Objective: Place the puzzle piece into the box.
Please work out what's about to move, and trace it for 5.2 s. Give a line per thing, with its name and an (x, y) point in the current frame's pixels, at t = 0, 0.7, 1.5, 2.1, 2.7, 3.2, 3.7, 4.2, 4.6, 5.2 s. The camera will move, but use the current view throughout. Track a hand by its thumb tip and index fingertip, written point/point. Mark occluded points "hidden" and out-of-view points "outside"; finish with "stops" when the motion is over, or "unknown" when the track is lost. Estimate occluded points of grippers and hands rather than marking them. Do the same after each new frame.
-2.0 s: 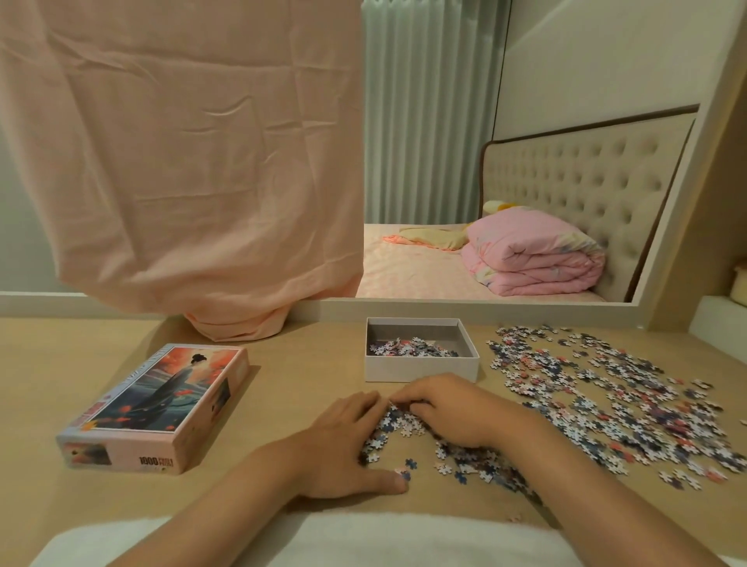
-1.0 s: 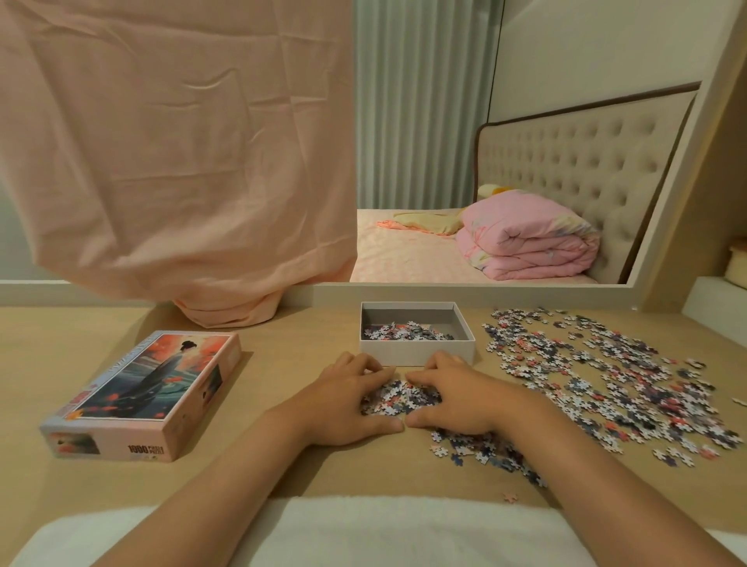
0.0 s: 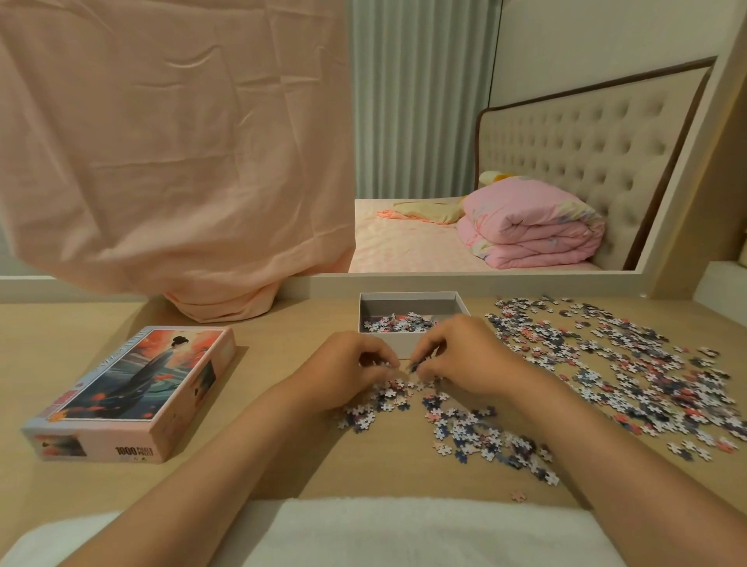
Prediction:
handful of puzzle pieces: (399, 364) (414, 322) (406, 325) (406, 325) (406, 325) (406, 325) hidden hidden hidden hidden
handful of puzzle pieces: hidden (407, 401) (415, 401) (409, 400) (405, 391) (401, 392) (407, 327) stops
left hand: (396, 371)/(399, 366) (399, 309)/(409, 308) (426, 418)/(426, 365) (382, 408)/(389, 374) (403, 406)/(399, 362) (397, 396)/(398, 384) (405, 338)/(403, 332) (388, 301)/(396, 303) (385, 313)/(392, 309) (361, 399)/(374, 382)
right hand: (416, 372)/(412, 366) (425, 308)/(414, 306) (427, 414)/(408, 382) (434, 429)/(417, 386) (402, 419)/(408, 363) (403, 403)/(398, 379) (416, 343)/(415, 334) (416, 309)/(409, 302) (413, 308)/(407, 301) (429, 387)/(410, 372)

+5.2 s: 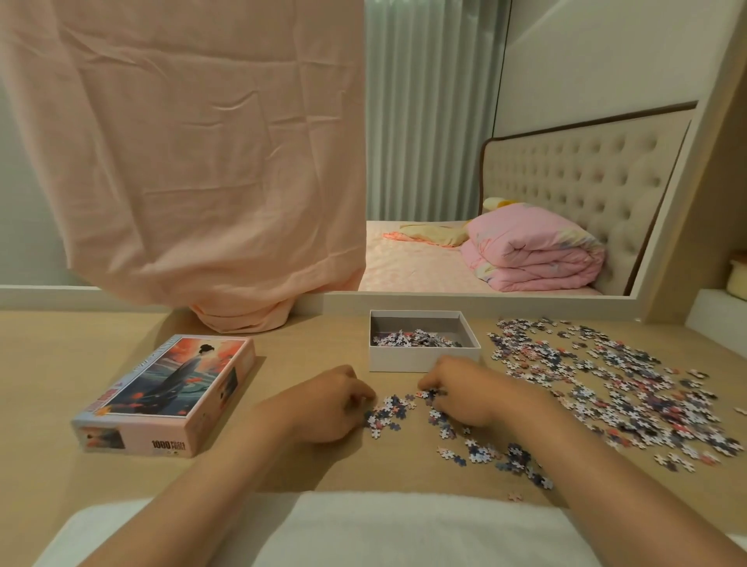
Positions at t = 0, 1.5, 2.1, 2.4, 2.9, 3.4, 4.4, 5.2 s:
handful of puzzle pieces: (397, 408) (417, 413) (418, 338) (418, 323) (415, 339) (415, 339) (415, 339) hidden
handful of puzzle pieces: hidden hidden hidden (419, 409) (419, 409) (419, 409) (461, 439) (470, 418)
left hand: (371, 406)/(384, 392) (411, 415)/(417, 403) (403, 340)/(406, 337) (417, 318)/(412, 312) (393, 335)/(400, 332) (370, 409)/(381, 409) (470, 469)/(462, 390) (476, 442)/(484, 404)
right hand: (434, 398)/(416, 384) (416, 425)/(415, 405) (431, 355)/(428, 342) (428, 326)/(420, 313) (433, 322)/(419, 322) (448, 389)/(431, 403) (516, 494)/(498, 433) (504, 444)/(496, 436)

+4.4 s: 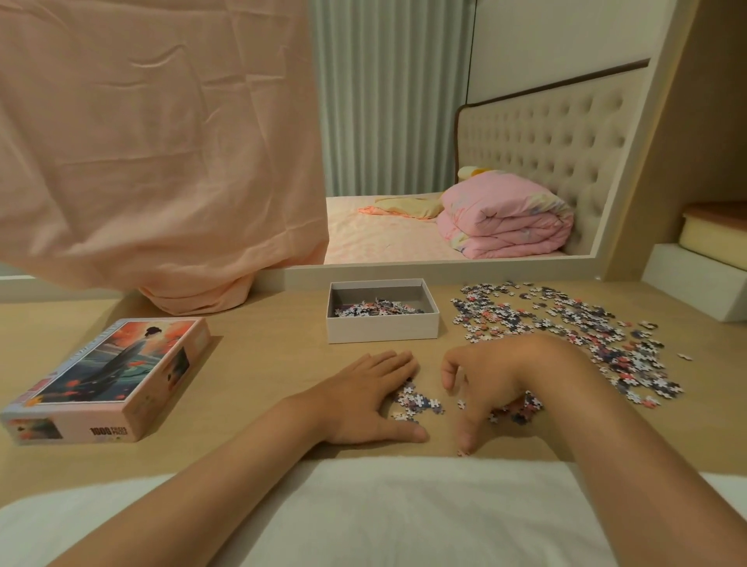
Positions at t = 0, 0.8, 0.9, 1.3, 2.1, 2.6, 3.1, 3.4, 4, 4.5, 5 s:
handful of puzzle pieces: (416, 402) (426, 381) (419, 378) (376, 379) (369, 379) (364, 369) (365, 366) (369, 301) (372, 309) (372, 309) hidden
left hand: (423, 431)/(419, 355) (430, 404)/(440, 367) (416, 390)/(433, 368) (365, 409)/(365, 349) (357, 376)/(361, 354) (367, 380)/(372, 349) (358, 365)/(361, 364) (363, 296)/(364, 296) (359, 302)/(367, 299) (347, 330)/(363, 320) (360, 374)/(376, 353)
right hand: (463, 449)/(450, 394) (457, 404)/(450, 396) (433, 389)/(429, 387) (380, 378)/(384, 344) (381, 369)/(365, 350) (360, 378)/(359, 354) (369, 364)/(366, 362) (380, 292)/(376, 291) (389, 298)/(377, 300) (387, 326)/(373, 317) (385, 381)/(374, 363)

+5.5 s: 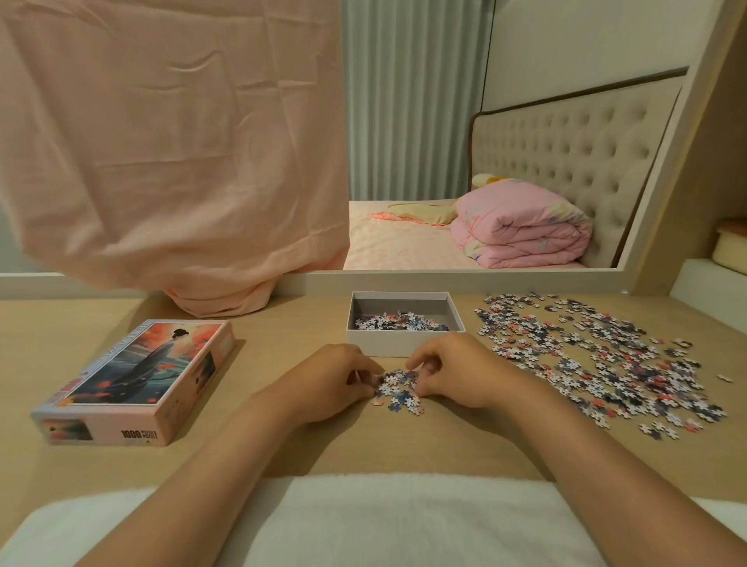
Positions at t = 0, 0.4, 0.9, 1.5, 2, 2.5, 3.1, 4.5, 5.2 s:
handful of puzzle pieces: (398, 389) (397, 386) (396, 380) (407, 320) (390, 323) (390, 323) hidden hidden hidden
small bunch of puzzle pieces: hidden hidden hidden (402, 389) (402, 389) (408, 393) (413, 392) (401, 387) (400, 320)
left hand: (376, 384)/(387, 370) (397, 395)/(403, 361) (392, 383)/(391, 372) (395, 308)/(403, 307) (373, 337)/(382, 331) (393, 397)/(393, 369) (399, 387)/(411, 376) (398, 388)/(399, 382) (386, 315)/(393, 312)
right hand: (412, 387)/(404, 367) (394, 405)/(398, 385) (398, 384)/(398, 380) (418, 304)/(413, 306) (403, 343)/(386, 348) (416, 367)/(395, 373) (424, 401)/(413, 383) (414, 396)/(409, 389) (426, 308)/(409, 306)

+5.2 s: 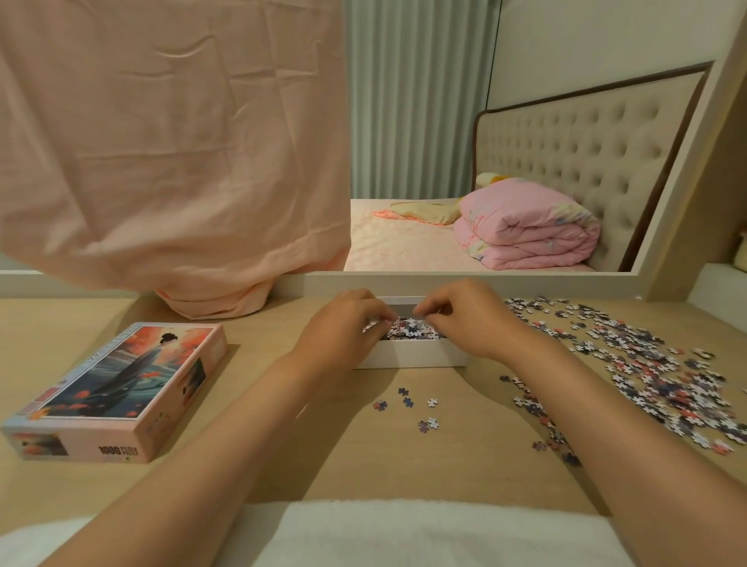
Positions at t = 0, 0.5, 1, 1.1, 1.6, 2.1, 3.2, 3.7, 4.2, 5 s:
few puzzle pieces: (414, 409) (412, 404) (418, 413) (417, 412) (397, 324) hidden hidden hidden hidden hidden
heap of puzzle pieces: hidden hidden hidden hidden hidden hidden hidden hidden (561, 408) (521, 409)
left hand: (388, 321)/(395, 318) (391, 403)/(392, 397) (409, 400)/(418, 397) (407, 401)/(412, 398) (374, 318)/(374, 319) (399, 339)/(405, 337) (410, 389)/(404, 388) (395, 317)/(399, 322) (601, 456)/(552, 357) (479, 359)/(472, 320)
right hand: (431, 315)/(413, 312) (429, 411)/(429, 405) (426, 430)/(425, 420) (424, 431)/(427, 422) (412, 316)/(413, 321) (418, 431)/(407, 414) (434, 334)/(421, 329) (435, 340)/(423, 330) (558, 374)/(548, 351) (494, 347)/(490, 324)

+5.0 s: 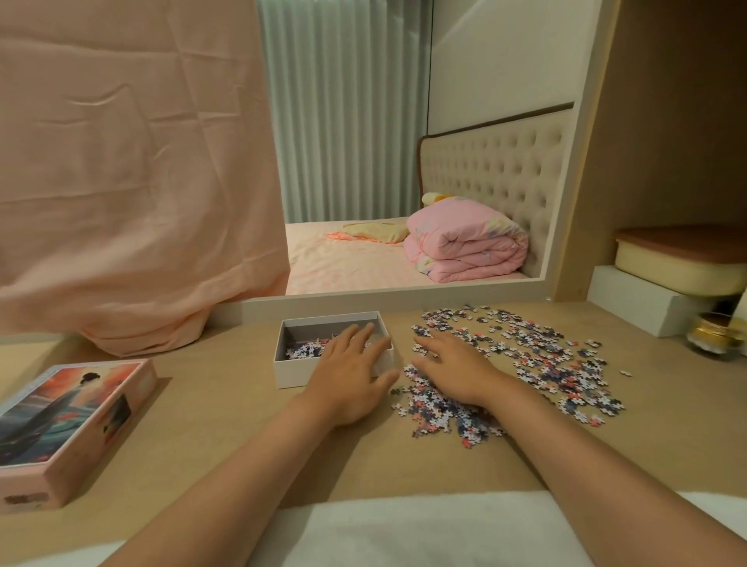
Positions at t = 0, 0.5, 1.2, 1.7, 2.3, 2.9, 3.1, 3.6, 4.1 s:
heap of puzzle pieces: (441, 409) (438, 412) (389, 420) (397, 431) (346, 403) (358, 415) (358, 415) (354, 408) (345, 396)
left hand: (397, 367)/(393, 332) (406, 348)/(419, 340) (365, 380)/(375, 368) (413, 481)/(391, 374) (346, 411)/(351, 362) (326, 368)/(328, 332) (329, 369)/(336, 340) (352, 401)/(351, 373) (342, 394)/(346, 387)
right hand: (413, 355)/(412, 335) (429, 355)/(412, 360) (379, 382)/(376, 379) (399, 389)/(407, 364) (347, 388)/(346, 373) (378, 348)/(361, 334) (384, 349)/(366, 343) (346, 394)/(345, 375) (349, 393)/(343, 394)

